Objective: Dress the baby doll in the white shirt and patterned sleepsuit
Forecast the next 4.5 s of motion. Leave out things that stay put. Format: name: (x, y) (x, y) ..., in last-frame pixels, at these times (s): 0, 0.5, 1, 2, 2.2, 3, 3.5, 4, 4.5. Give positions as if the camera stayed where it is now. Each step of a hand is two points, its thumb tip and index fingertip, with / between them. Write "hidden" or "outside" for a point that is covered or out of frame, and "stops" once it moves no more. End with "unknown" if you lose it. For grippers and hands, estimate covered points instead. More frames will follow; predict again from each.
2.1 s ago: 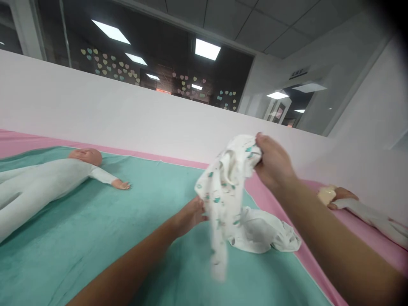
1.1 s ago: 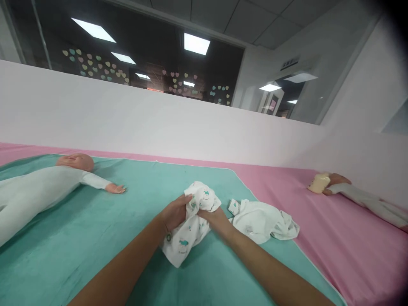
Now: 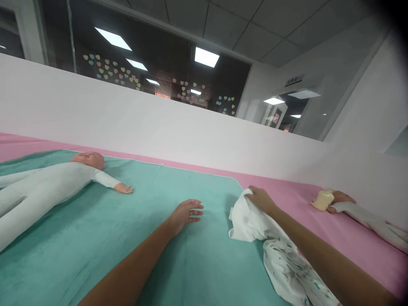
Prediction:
white long-sleeved baby shirt: (247, 221) (199, 176) (189, 200) (206, 215) (207, 206) (212, 222) (191, 261) (185, 216) (184, 215)
left hand: (198, 203)/(201, 204) (193, 195)/(192, 184) (175, 187)/(176, 190) (201, 216)/(203, 200) (189, 199)/(188, 193) (189, 194)/(187, 194) (160, 201)/(153, 204) (158, 191)/(157, 189) (181, 203)/(179, 196)
right hand: (249, 194)/(249, 196) (231, 147)/(233, 145) (211, 202)/(210, 194) (215, 200)/(213, 195) (229, 192)/(231, 194) (210, 198)/(208, 199) (236, 210)/(242, 214) (216, 195)/(213, 192) (188, 206)/(190, 200)

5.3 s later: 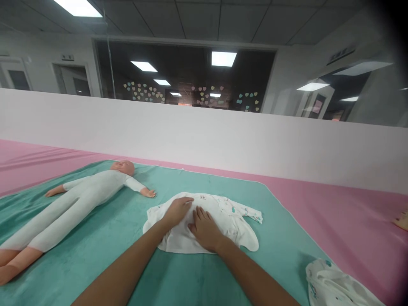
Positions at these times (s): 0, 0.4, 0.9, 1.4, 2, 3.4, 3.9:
left hand: (189, 202)/(192, 198) (163, 208)/(156, 209) (156, 193)/(157, 190) (207, 246)/(213, 229) (196, 247)/(198, 221) (179, 230)/(189, 223) (175, 224)/(183, 226)
right hand: (193, 223)/(195, 211) (196, 214)/(202, 204) (191, 224)/(190, 216) (242, 255)/(239, 257) (234, 253)/(233, 256) (192, 212)/(197, 202) (183, 221)/(187, 207)

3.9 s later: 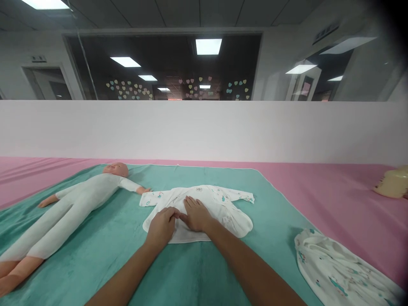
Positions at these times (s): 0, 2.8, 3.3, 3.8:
white long-sleeved baby shirt: (201, 212) (201, 212) (185, 208) (185, 220)
baby doll with white cloth body: (88, 193) (219, 208) (218, 204) (211, 200)
left hand: (172, 216)/(180, 217) (213, 224)/(211, 212) (190, 205)/(192, 210) (185, 202)/(184, 205)
right hand: (180, 213)/(184, 199) (234, 192)/(218, 198) (233, 192)/(223, 195) (228, 195)/(231, 203)

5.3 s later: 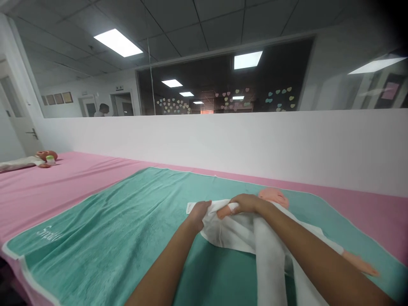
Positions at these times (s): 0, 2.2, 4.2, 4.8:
white long-sleeved baby shirt: (233, 229) (235, 231) (251, 224) (244, 225)
baby doll with white cloth body: (274, 231) (251, 224) (243, 232) (252, 234)
left hand: (214, 200)/(213, 206) (238, 208)/(239, 207) (275, 207)/(274, 205) (235, 208)/(238, 210)

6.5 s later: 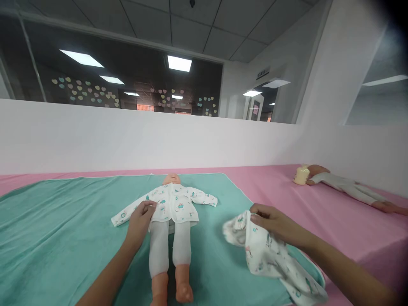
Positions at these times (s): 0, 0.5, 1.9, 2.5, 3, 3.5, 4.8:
patterned baby sleepsuit pants: (271, 255) (214, 266) (198, 289) (196, 237) (196, 233) (189, 235) (198, 251)
left hand: (158, 205)/(158, 205) (208, 278)/(205, 256) outside/(165, 269) (184, 189)/(189, 191) (191, 226)/(191, 223) (189, 206)/(192, 201) (200, 227)/(197, 228)

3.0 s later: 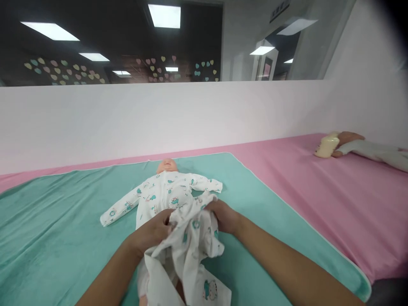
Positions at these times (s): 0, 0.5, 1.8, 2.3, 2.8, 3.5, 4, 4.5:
patterned baby sleepsuit pants: (188, 247) (175, 256) (189, 280) (150, 299) hidden outside outside outside
left hand: (182, 233)/(183, 226) (179, 206)/(185, 196) (195, 233)/(192, 234) (130, 261)/(138, 233) unknown
right hand: (200, 208)/(189, 203) (186, 249)/(173, 244) unknown

